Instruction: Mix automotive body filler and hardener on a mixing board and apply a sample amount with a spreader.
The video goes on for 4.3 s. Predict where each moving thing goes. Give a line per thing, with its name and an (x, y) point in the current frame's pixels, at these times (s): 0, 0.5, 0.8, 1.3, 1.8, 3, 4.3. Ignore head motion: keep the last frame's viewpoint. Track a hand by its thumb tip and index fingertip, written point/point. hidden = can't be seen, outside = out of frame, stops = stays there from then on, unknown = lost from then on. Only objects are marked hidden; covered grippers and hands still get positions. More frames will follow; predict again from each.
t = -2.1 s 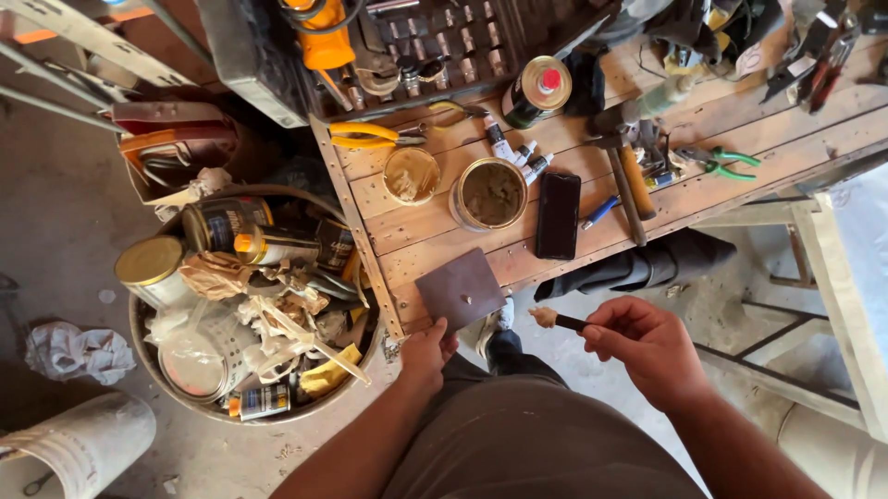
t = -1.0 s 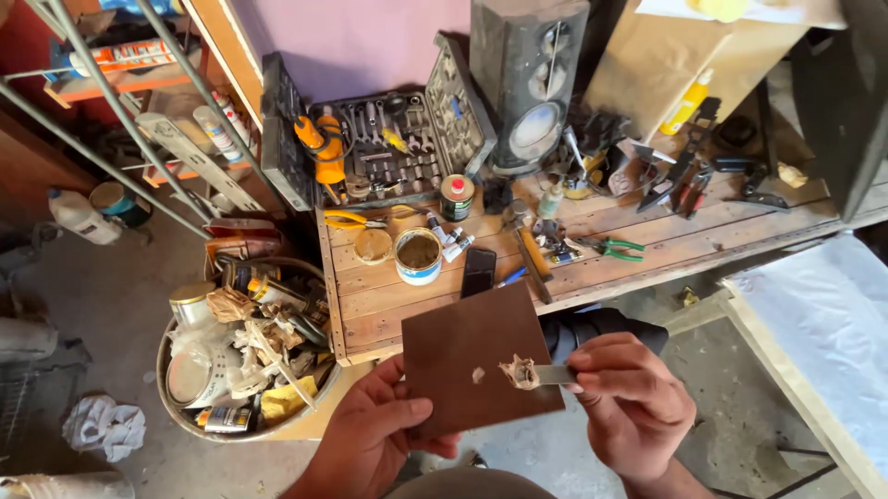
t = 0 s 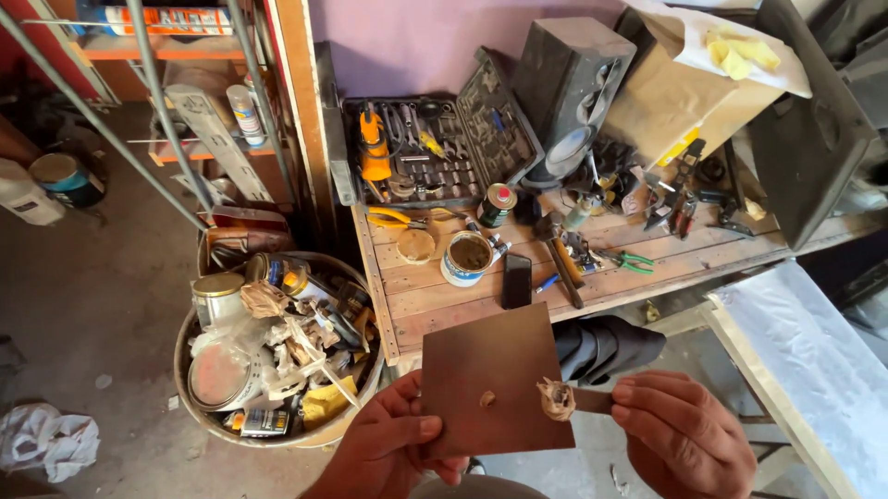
square metal mixing sheet: (495, 381) (499, 381) (501, 375) (495, 378) (494, 369) (494, 340) (492, 327)
narrow metal spreader blade: (580, 401) (647, 396) (574, 387) (582, 391) (592, 381) (529, 381) (516, 398)
left hand: (433, 426)/(454, 386) (439, 421)/(462, 378) (443, 419)/(464, 370) (438, 417)/(456, 366) (439, 411)/(455, 361) (474, 411)/(464, 357) (471, 399)/(460, 346)
right hand: (610, 414)/(614, 409) (662, 400)/(678, 402) (615, 403)/(613, 385) (612, 400)/(611, 388) (633, 395)/(630, 384) (551, 405)/(546, 399) (545, 422)/(548, 415)

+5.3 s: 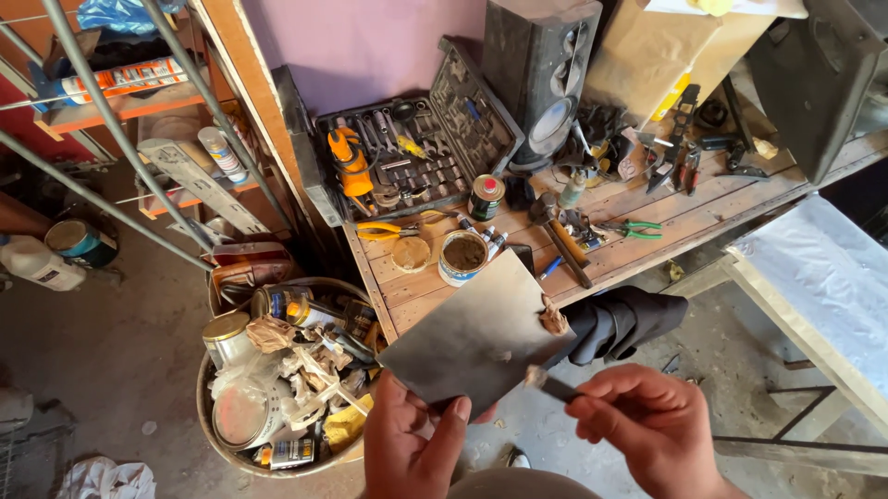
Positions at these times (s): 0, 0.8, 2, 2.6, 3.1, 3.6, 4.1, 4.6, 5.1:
square metal mixing sheet: (477, 337) (481, 337) (483, 346) (532, 382) (600, 373) (642, 349) (654, 312) (665, 307) (688, 314)
narrow metal spreader blade: (555, 387) (522, 402) (586, 365) (609, 335) (660, 337) (678, 339) (796, 322) (790, 327) (861, 313)
left hand: (462, 415)/(444, 360) (468, 415)/(449, 357) (451, 418)/(454, 355) (487, 443)/(506, 374) (560, 428)/(569, 352) (622, 405)/(605, 332) (645, 372)/(622, 320) (657, 365)/(632, 316) (673, 374)/(650, 316)
right hand: (584, 412)/(585, 400) (556, 427)/(560, 417) (597, 378)/(612, 379) (635, 353)/(622, 336) (691, 345)/(685, 332) (711, 339)/(699, 334) (814, 353)/(835, 344) (791, 351)/(829, 348) (872, 325)/(874, 314)

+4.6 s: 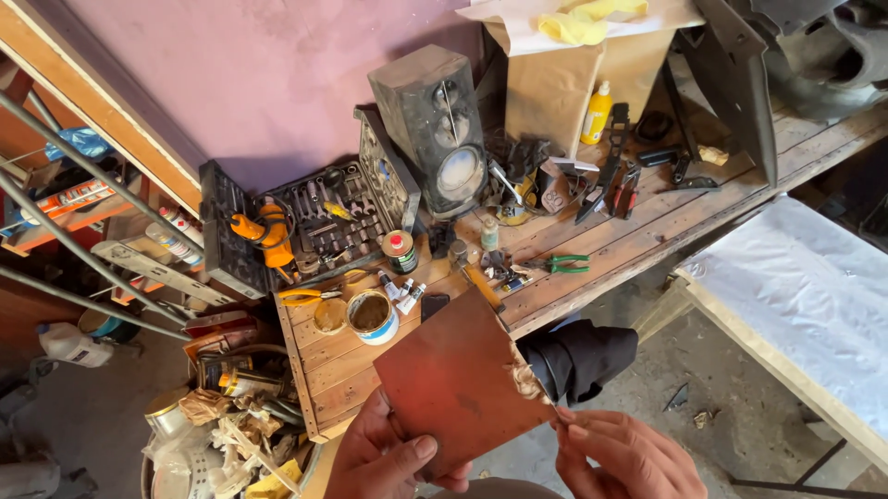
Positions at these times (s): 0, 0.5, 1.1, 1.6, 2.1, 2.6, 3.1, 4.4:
square metal mixing sheet: (462, 378) (473, 388) (478, 413) (469, 404) (473, 409) (467, 400) (456, 392) (378, 462)
narrow metal spreader blade: (552, 406) (618, 391) (567, 446) (589, 424) (573, 432) (574, 430) (573, 427) (411, 426)
left hand: (428, 448)/(435, 388) (430, 459)/(442, 390) (428, 475)/(448, 397) (419, 471)/(433, 393) (423, 474)/(435, 394) (425, 473)/(435, 402) (417, 463)/(426, 403) outside/(366, 486)
right hand: (560, 431)/(577, 433) (630, 404)/(627, 392) (582, 442)/(579, 432) (617, 437)/(623, 428) (605, 440)/(612, 440) (592, 449)/(601, 441) (590, 444)/(609, 448) (425, 466)/(416, 445)

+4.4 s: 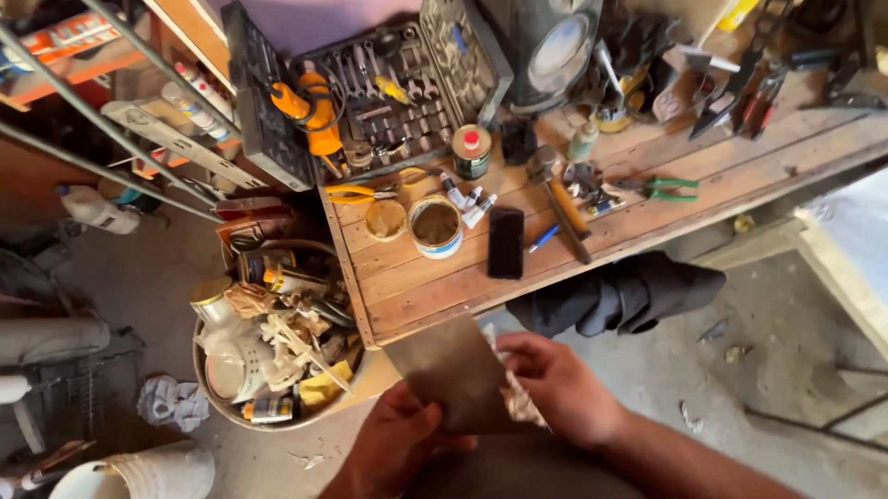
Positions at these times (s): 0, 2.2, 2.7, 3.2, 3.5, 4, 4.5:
square metal mixing sheet: (458, 377) hidden hidden (282, 398) (309, 335) (296, 322) (284, 330)
small hardener tube: (477, 212) hidden hidden (471, 234) (441, 237) (410, 272) (391, 289)
right hand: (511, 386)/(499, 364) (495, 233)/(501, 226) (505, 219)/(509, 214) (467, 229)/(453, 211) (438, 236)/(423, 249) (397, 279)/(404, 297) (380, 301)/(392, 309)

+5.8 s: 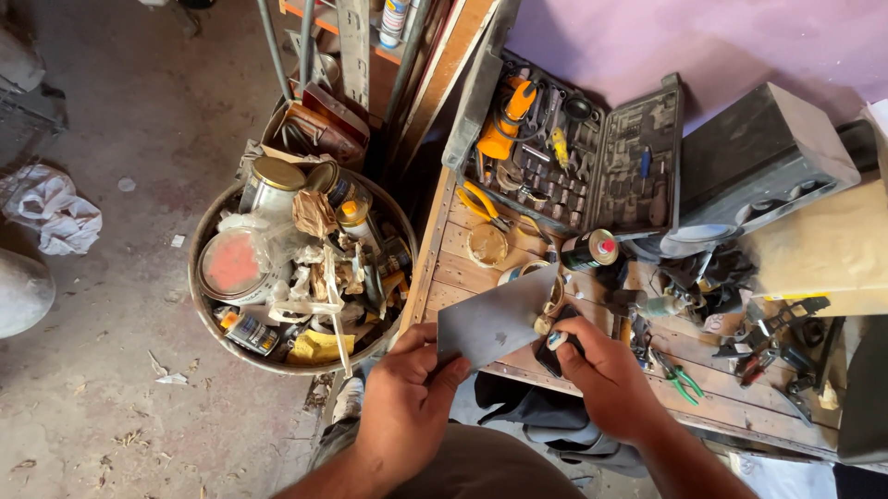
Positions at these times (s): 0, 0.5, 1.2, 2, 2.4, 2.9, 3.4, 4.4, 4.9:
square metal mixing sheet: (497, 319) (497, 320) (494, 323) (489, 320) (486, 320) (485, 317) (486, 316) (482, 327) (439, 334)
small hardener tube: (558, 341) (561, 344) (568, 344) (573, 348) (575, 348) (581, 348) (582, 360) (611, 378) (571, 355)
left hand: (460, 371)/(459, 379) (461, 370)/(455, 381) (464, 369)/(472, 370) (465, 362)/(475, 361) (462, 362)/(473, 359) (461, 359)/(472, 359) (454, 358)/(468, 347) (446, 370)/(456, 358) (405, 376)/(416, 360)
right hand: (563, 349)/(551, 341) (563, 353)/(556, 345) (569, 352)/(561, 348) (572, 356)/(567, 360) (575, 356)/(571, 359) (582, 354)/(581, 366) (601, 361)/(569, 356) (593, 402)/(606, 363) (557, 370)/(562, 351)

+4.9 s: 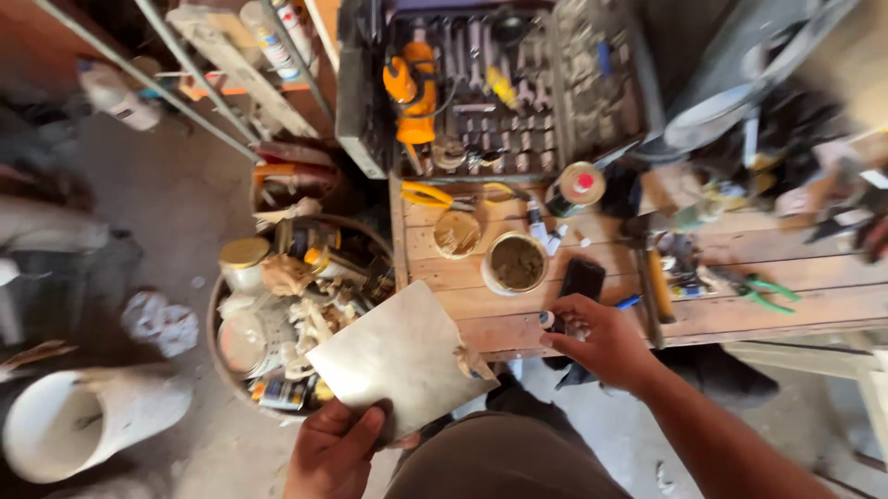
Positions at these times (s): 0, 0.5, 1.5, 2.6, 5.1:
square metal mixing sheet: (400, 363) (408, 355) (376, 343) (363, 377) outside
narrow metal spreader blade: hidden hidden hidden (576, 449) outside
small hardener tube: (558, 323) (543, 338) (482, 334) (535, 357) (535, 357)
left hand: (372, 421)/(383, 398) (387, 411)/(397, 399) (352, 411)/(370, 395) (351, 463)/(356, 405) outside
right hand: (550, 343)/(554, 317) (552, 350)/(534, 330) (469, 352)/(467, 324) (567, 486)/(581, 478) outside

